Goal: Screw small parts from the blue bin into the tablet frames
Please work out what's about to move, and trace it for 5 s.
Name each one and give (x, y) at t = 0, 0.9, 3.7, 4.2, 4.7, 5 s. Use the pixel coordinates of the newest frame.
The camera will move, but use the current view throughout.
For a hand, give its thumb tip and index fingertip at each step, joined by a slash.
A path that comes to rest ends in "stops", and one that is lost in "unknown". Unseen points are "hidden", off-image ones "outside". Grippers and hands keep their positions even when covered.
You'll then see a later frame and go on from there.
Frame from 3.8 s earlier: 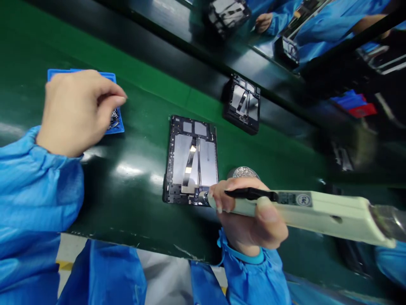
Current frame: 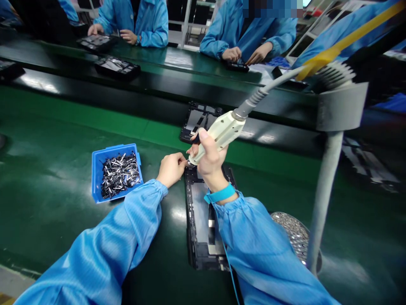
pale green electric screwdriver: (217, 137) outside outside hidden hidden outside
open black tablet frame: (207, 217) (202, 210) (102, 101) stops
small black and silver part: hidden hidden hidden (128, 160) (161, 179) (186, 193)
left hand: (182, 162)/(184, 166) (191, 201)/(182, 200) unknown
right hand: (198, 130)/(193, 139) outside/(343, 110) (398, 233)/(347, 222) unknown

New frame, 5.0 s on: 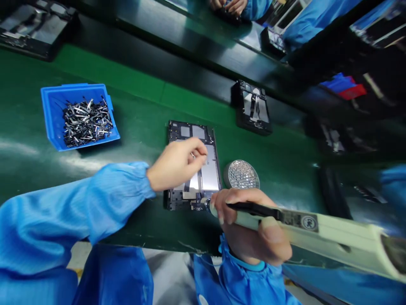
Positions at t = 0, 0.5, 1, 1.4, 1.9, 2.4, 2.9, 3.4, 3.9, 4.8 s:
pale green electric screwdriver: (304, 229) outside (325, 171) (326, 170) (364, 174) (276, 86) (215, 70) (205, 74) (229, 72) hidden
open black tablet frame: (193, 166) (193, 166) (193, 166) (193, 166) (193, 166) (193, 166) (193, 166) (193, 166) (193, 166) (142, 81)
small black and silver part: (161, 144) (207, 167) (196, 141) (187, 133) (171, 120) (170, 123) (172, 126) (171, 124) hidden hidden
left hand: (200, 157)/(203, 157) (208, 168)/(205, 166) (205, 134)/(188, 139) (192, 126)/(181, 124) (172, 115)/(168, 118) (168, 121)/(168, 124) (167, 124)/(170, 126) (167, 123)/(170, 126) (164, 119)/(166, 124) (128, 60)/(119, 48)
right hand: (262, 223)/(230, 201) (393, 186)/(324, 173) (309, 157)/(280, 157) (309, 158)/(279, 158) (342, 156)/(299, 152) (246, 73)/(220, 93) (196, 57)/(183, 77) (185, 62)/(176, 84) (216, 51)/(194, 70) unknown

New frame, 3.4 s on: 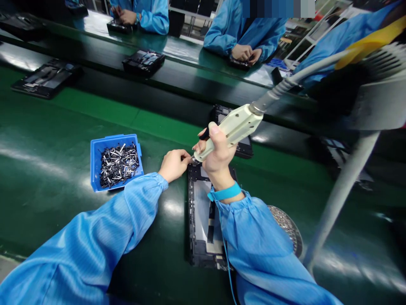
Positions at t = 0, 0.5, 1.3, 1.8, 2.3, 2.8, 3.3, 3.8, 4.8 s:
pale green electric screwdriver: (230, 131) (255, 137) hidden outside (393, 247) (386, 245) (394, 249) (389, 249) outside
open black tablet frame: (207, 215) (207, 215) (166, 120) (142, 93) (118, 91) stops
open black tablet frame: (231, 131) (231, 131) (231, 131) (231, 131) (243, 141) (261, 155) (223, 219) (218, 215) (218, 215)
left hand: (188, 159)/(191, 162) (185, 156)/(187, 160) (159, 112)/(152, 104) (188, 107)/(174, 105) unknown
right hand: (211, 122)/(201, 136) (242, 125)/(220, 130) unknown

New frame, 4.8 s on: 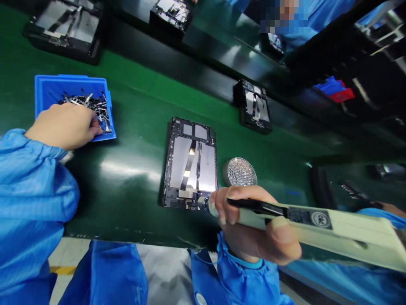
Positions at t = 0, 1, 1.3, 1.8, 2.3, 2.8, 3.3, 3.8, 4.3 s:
pale green electric screwdriver: (308, 225) outside (341, 177) (326, 173) (321, 170) (337, 182) (333, 182) (340, 170) (254, 70)
small black and silver part: hidden (190, 153) (190, 167) (189, 173) (198, 169) (170, 116) (170, 113) (170, 117) (173, 121)
left hand: (99, 131)/(85, 128) (181, 147)/(187, 154) (182, 164)/(183, 170) (186, 171)/(183, 172) (197, 164)/(193, 168) (172, 109)/(170, 112) (168, 112)/(168, 110) (167, 115)/(169, 117) (170, 119)/(173, 121)
right hand: (278, 223)/(234, 198) (384, 188)/(318, 172) (328, 163)/(290, 161) (308, 156)/(282, 163) (303, 155)/(280, 157) (334, 171)/(298, 164) (328, 170)/(295, 164) (326, 158)/(292, 152) (232, 53)/(208, 78)

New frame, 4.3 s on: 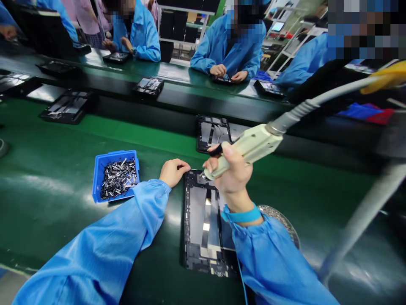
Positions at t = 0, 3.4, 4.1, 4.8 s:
pale green electric screwdriver: (244, 150) (384, 239) (392, 238) outside
open black tablet frame: (214, 135) hidden (214, 216) (213, 213)
right hand: (223, 142)/(212, 151) (351, 215)/(321, 213) (353, 216)/(320, 212) outside/(343, 224)

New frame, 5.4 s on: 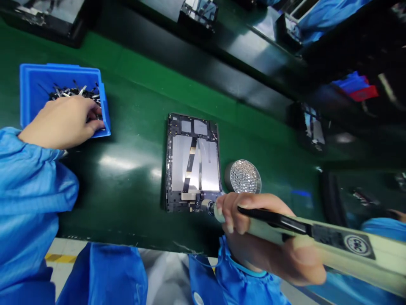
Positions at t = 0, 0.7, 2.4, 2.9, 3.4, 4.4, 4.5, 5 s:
pale green electric screwdriver: (324, 240) (323, 243) (284, 234) (282, 232) (280, 230) (314, 251) (333, 263) outside
small black and silver part: hidden hidden hidden hidden hidden (77, 94) (102, 89) (200, 148)
left hand: (109, 122)/(100, 120) (100, 116)/(100, 113) unknown
right hand: (310, 252)/(246, 206) (299, 250)/(244, 208) (298, 247)/(244, 210) (304, 246)/(246, 206) (315, 259)/(248, 208) (325, 264)/(255, 208) (304, 282)/(244, 224) outside/(363, 178)

